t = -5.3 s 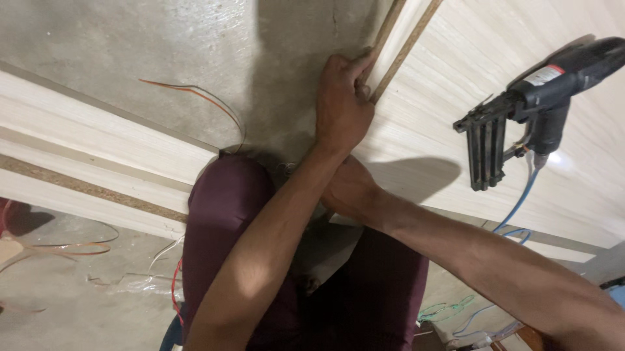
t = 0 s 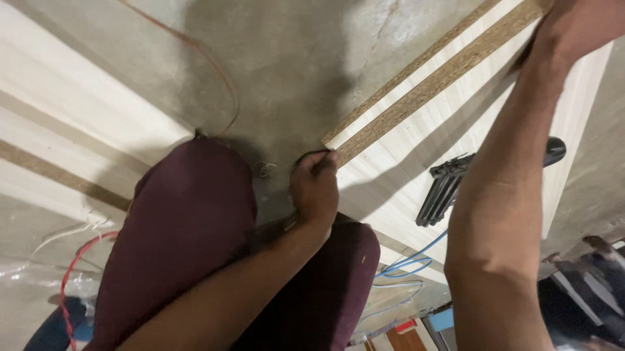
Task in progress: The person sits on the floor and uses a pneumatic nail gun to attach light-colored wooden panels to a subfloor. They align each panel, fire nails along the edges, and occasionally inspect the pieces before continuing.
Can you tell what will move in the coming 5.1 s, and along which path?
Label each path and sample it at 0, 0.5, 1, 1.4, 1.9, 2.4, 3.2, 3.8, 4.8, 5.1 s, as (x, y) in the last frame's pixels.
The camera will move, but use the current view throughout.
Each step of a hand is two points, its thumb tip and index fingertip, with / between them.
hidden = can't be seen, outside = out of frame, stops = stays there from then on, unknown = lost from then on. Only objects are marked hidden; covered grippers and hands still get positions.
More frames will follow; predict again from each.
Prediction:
black pneumatic nail gun: (457, 180) (457, 180) (457, 180) (457, 180) (457, 180) (457, 180) (513, 215) outside outside outside
narrow light wood strip: (420, 74) (411, 73) (419, 66) (428, 50) (420, 54) (449, 37) hidden hidden (442, 46) (444, 42)
left hand: (332, 156)/(333, 158) (325, 156)/(330, 158) (348, 183)/(326, 145) (366, 181)/(348, 142) (384, 133)/(388, 95) (394, 120)/(390, 90) unknown

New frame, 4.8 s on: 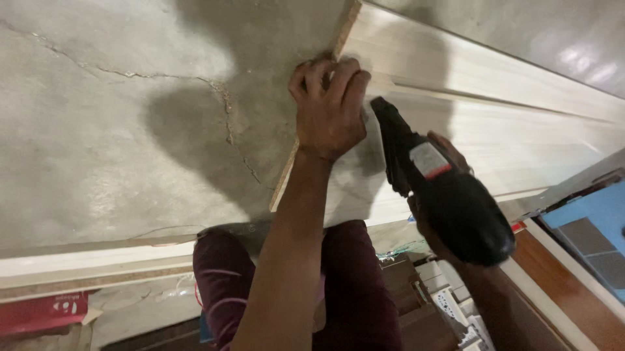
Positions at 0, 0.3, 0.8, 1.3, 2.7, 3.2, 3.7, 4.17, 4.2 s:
black pneumatic nail gun: (441, 185) (423, 247) (406, 241) (354, 276) (376, 245) (370, 229) (289, 316) (274, 319) (277, 315)
narrow light wood strip: (284, 177) (294, 160) (309, 133) (311, 132) (307, 140) (301, 155) (307, 152) stops
left hand: (351, 91)/(363, 77) (359, 76)/(365, 59) (328, 148)/(320, 134) (323, 152)/(319, 139) (298, 210)/(290, 200) (292, 217)/(285, 209) (287, 220)/(283, 206) stops
right hand: (415, 203)/(432, 167) (418, 194)/(423, 180) (431, 178)/(432, 170) (404, 213)/(412, 183) (418, 193)/(424, 190) (422, 196)/(429, 188) (357, 266)/(357, 238) (343, 267)/(345, 240) (344, 267)/(346, 239)

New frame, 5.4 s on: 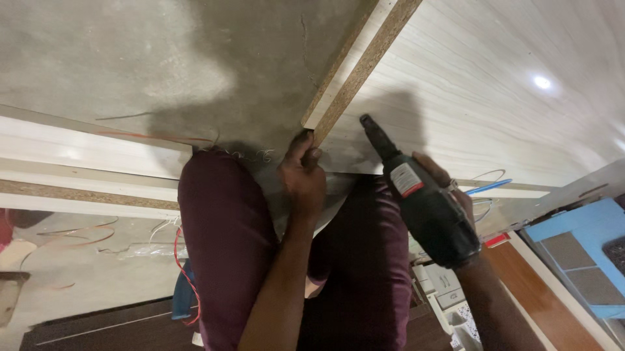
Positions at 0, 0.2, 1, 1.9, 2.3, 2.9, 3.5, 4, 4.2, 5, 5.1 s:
black pneumatic nail gun: (420, 195) (432, 185) (437, 185) (490, 147) (502, 130) (503, 133) (496, 111) (423, 250) (395, 268) (380, 247) (381, 248)
narrow light wood strip: (350, 60) (349, 63) (356, 43) (361, 38) (363, 37) (372, 30) (366, 40) (355, 49) (361, 54) stops
light wood plank: (86, 203) (86, 203) (86, 203) (86, 203) (86, 203) (86, 203) (86, 203) (86, 203) (86, 203) (31, 241) (47, 240)
left hand: (314, 148)/(312, 132) (312, 148)/(312, 134) (312, 153)/(310, 138) (314, 152)/(313, 132) (315, 156)/(313, 138) (317, 160)/(312, 143) (316, 145)/(313, 130) (336, 134)/(333, 126) (330, 140)/(321, 131) (125, 197)/(95, 206) (121, 200)/(105, 202)
right hand: (401, 199)/(417, 161) (419, 186)/(430, 152) (415, 186)/(424, 153) (451, 169)/(485, 105) (462, 152)/(496, 86) (468, 150)/(490, 86) (457, 142)/(466, 128) (406, 250)/(435, 235) (387, 268)/(407, 258) (378, 251)/(402, 240) (374, 251)/(403, 242)

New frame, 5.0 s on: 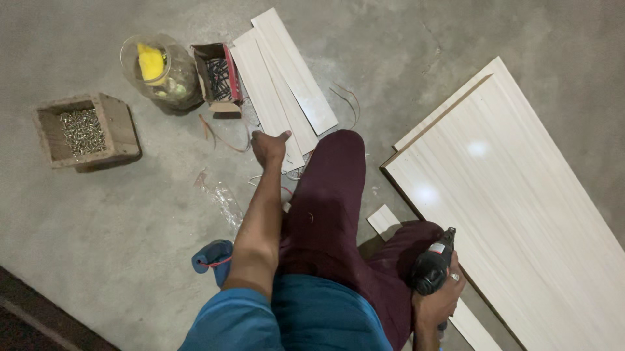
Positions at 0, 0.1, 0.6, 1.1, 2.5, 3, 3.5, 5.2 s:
black pneumatic nail gun: (434, 263) (435, 265) (440, 270) (444, 273) outside outside hidden outside
light wood plank: (264, 99) (267, 105) (268, 78) (298, 61) (493, 252) (502, 250) (539, 278) outside
left hand: (291, 130)/(261, 135) (289, 129)/(268, 136) (278, 109)/(266, 109) (283, 101)/(277, 90) (457, 249)/(479, 233) (469, 247)/(486, 236) (505, 293)/(519, 280) outside
right hand: (432, 268)/(456, 253) (427, 269)/(458, 253) (428, 277)/(464, 257) (429, 274)/(468, 262) outside outside outside outside

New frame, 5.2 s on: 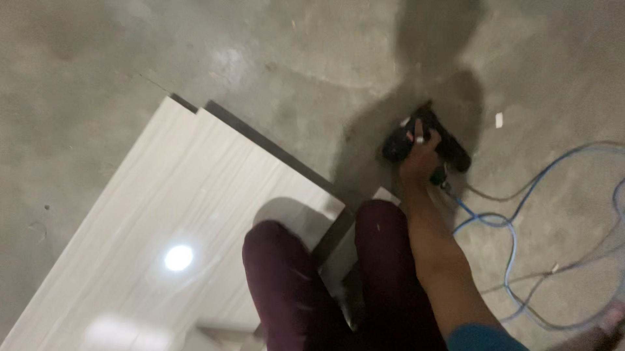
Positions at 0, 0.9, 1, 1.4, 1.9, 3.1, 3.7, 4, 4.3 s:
black pneumatic nail gun: (422, 141) (412, 132) stops
light wood plank: (223, 341) outside outside outside outside (410, 338) (437, 327) (444, 314) (408, 328)
left hand: (233, 342)/(200, 322) outside/(360, 308) outside/(367, 311) outside/(379, 322) outside/(383, 328) (381, 329)/(384, 306) (460, 343)/(450, 282) (337, 347)/(339, 327) (266, 309)/(278, 309)
right hand: (399, 158)/(419, 125) outside/(513, 331) outside outside outside (501, 301)/(498, 274) (536, 275)/(528, 250) (546, 279)/(531, 256) (530, 326)/(506, 320)

